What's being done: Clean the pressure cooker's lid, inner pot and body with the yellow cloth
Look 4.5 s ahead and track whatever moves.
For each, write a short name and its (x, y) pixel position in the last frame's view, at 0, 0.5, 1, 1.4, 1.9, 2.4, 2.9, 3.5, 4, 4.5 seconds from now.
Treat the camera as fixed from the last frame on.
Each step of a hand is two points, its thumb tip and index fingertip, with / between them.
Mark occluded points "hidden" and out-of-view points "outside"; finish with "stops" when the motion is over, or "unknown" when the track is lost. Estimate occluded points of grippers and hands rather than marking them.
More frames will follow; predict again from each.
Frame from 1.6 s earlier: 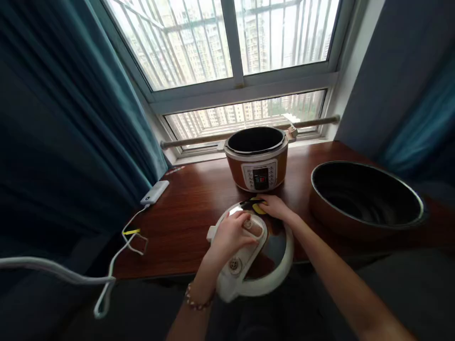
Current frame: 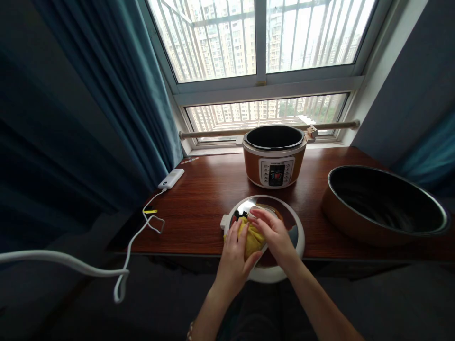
yellow cloth with black trim: (249, 237) (239, 204) (241, 201) (226, 229) (263, 266) (260, 240) (242, 238) (269, 275) (285, 243) (281, 243)
left hand: (258, 251)/(249, 224) (237, 207)/(235, 200) (240, 205)/(240, 202) (226, 240)/(227, 232) (262, 283)/(268, 270) (265, 251)/(265, 244) (241, 244)/(240, 246) (267, 289)/(268, 279) (291, 256)/(288, 240) (260, 256)/(245, 226)
right hand: (257, 219)/(249, 211) (262, 222)/(258, 207) (262, 221)/(257, 208) (262, 221)/(257, 209) (263, 221)/(257, 210) (261, 221)/(257, 211) (261, 221)/(258, 210) (261, 221)/(258, 211) (287, 218)/(282, 208) (279, 251)/(281, 232)

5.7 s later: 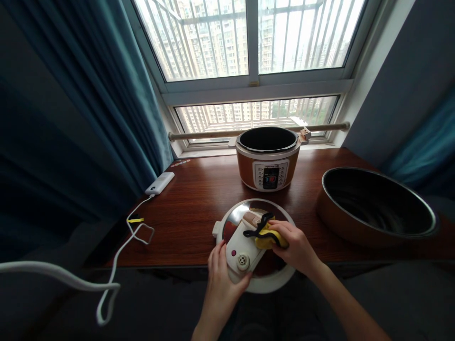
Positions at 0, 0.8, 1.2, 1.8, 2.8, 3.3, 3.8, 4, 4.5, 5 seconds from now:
pressure cooker lid: (257, 244) (259, 245) (259, 245) (261, 247) (260, 248) (255, 253) (225, 234) (216, 220) (216, 190) (193, 195)
yellow cloth with black trim: (268, 234) (252, 204) (274, 209) (276, 283) (287, 263) (284, 268) (245, 232) (225, 213) (198, 165) (222, 162)
left hand: (244, 270)/(229, 245) (244, 269)/(231, 245) (245, 269)/(229, 246) (244, 268)/(228, 244) (278, 303)/(266, 273) unknown
right hand: (275, 243)/(268, 231) (258, 207)/(254, 203) (276, 206)/(274, 204) (277, 305)/(272, 284) (290, 284)/(282, 262) (290, 280)/(278, 265) (257, 245)/(247, 225) (241, 221)/(235, 203) (195, 175)/(204, 163) (214, 167)/(223, 165)

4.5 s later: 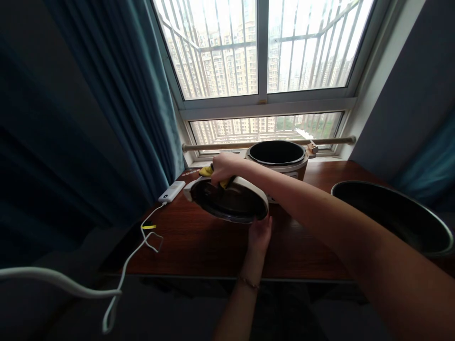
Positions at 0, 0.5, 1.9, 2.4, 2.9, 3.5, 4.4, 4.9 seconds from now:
pressure cooker lid: (229, 199) (208, 203) (200, 210) (201, 207) (202, 204) stops
yellow cloth with black trim: (215, 175) (235, 173) (249, 220) (299, 251) (383, 245) (367, 229) (302, 142) (306, 145)
brown and white pressure cooker body: (277, 167) (277, 167) (277, 167) (277, 167) (277, 167) (277, 167) (275, 169) (278, 178)
left hand: (258, 216)/(263, 209) (199, 240)/(200, 241) (176, 224)/(172, 229) unknown
right hand: (212, 184)/(219, 173) (228, 178)/(235, 176) (252, 211)/(248, 214) (308, 243)/(300, 243) (378, 256)/(391, 225) (378, 233)/(374, 219) (302, 142)/(307, 142) (307, 147)/(312, 149)

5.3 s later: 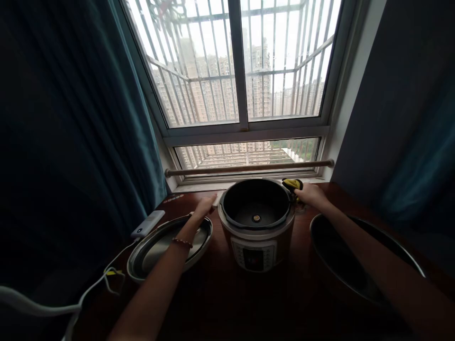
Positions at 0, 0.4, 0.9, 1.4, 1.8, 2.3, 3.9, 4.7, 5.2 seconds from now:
yellow cloth with black trim: (292, 187) (292, 189) (300, 182) (249, 211) (245, 213) (253, 201) (269, 197) (259, 182) (273, 218)
left hand: (217, 194)/(214, 209) (212, 198)/(210, 214) (212, 214)/(208, 215) (230, 218)/(234, 219) (229, 216)/(222, 214) (225, 204)/(222, 204) (243, 242)/(245, 237) stops
right hand: (295, 191)/(301, 191) (294, 193)/(300, 193) (300, 180)/(301, 186) (255, 199)/(249, 203) (262, 201)/(261, 200) unknown

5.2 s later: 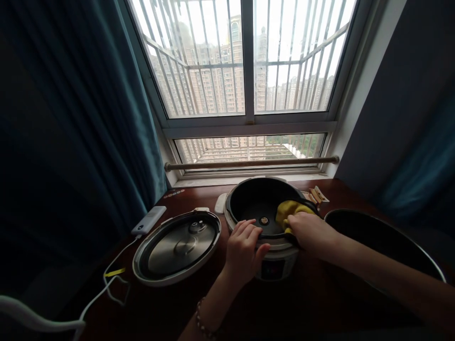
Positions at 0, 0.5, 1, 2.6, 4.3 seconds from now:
yellow cloth with black trim: (291, 215) (238, 225) (236, 226) (232, 195) (282, 202)
left hand: (271, 244)/(266, 232) (277, 217)/(280, 205) (274, 238)/(270, 237) (250, 215)/(248, 214) (277, 247)/(275, 232)
right hand: (296, 226)/(292, 229) (244, 233)/(235, 234) (296, 220)/(286, 214) (295, 225)/(289, 229) (278, 196)/(285, 201)

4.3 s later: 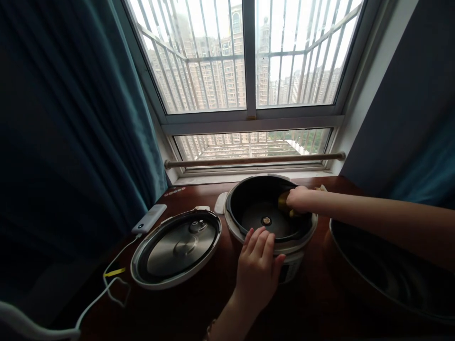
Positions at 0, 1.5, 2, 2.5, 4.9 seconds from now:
yellow cloth with black trim: (285, 202) hidden (259, 201) (281, 231) hidden
right hand: (281, 195)/(289, 201) (294, 224)/(292, 225) (262, 199)/(262, 199) (259, 235)/(264, 239) (284, 240)/(279, 241)

